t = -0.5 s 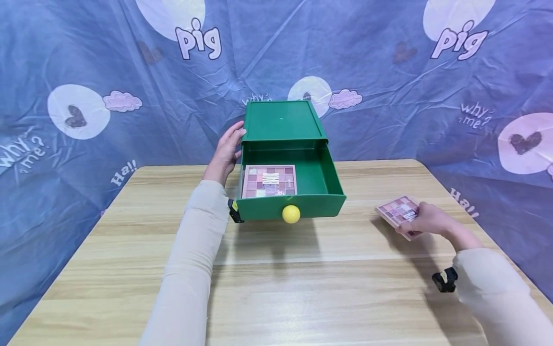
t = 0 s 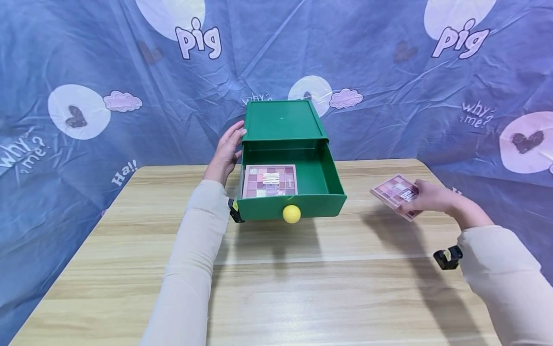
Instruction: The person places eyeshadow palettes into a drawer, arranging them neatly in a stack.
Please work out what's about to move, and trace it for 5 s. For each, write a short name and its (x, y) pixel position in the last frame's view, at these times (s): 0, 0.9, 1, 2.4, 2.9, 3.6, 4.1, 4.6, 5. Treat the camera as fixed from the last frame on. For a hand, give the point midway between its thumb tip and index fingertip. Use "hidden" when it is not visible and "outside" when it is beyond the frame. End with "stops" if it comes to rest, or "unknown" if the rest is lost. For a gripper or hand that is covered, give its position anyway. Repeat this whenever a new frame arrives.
pink eyeshadow palette with large white lettering: (399, 196) (384, 167) (380, 165) (314, 157) (297, 165) (278, 174) (274, 177) (270, 178) (269, 178)
right hand: (412, 205) (397, 177) (393, 174) (325, 162) (305, 167) (285, 174) (280, 175) stops

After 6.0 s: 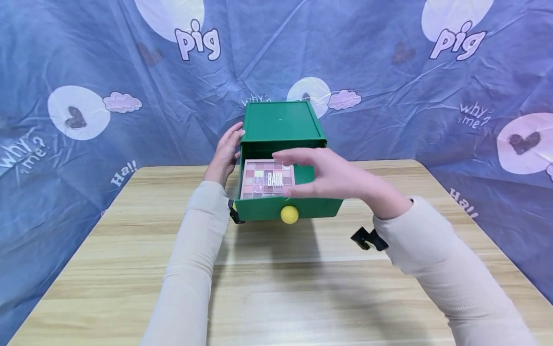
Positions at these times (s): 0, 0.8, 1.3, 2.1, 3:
green plastic drawer with yellow knob: (289, 202) (289, 202) (289, 202) (289, 196) (285, 159)
right hand: (284, 176) (296, 242) (293, 232) (290, 213) (286, 174)

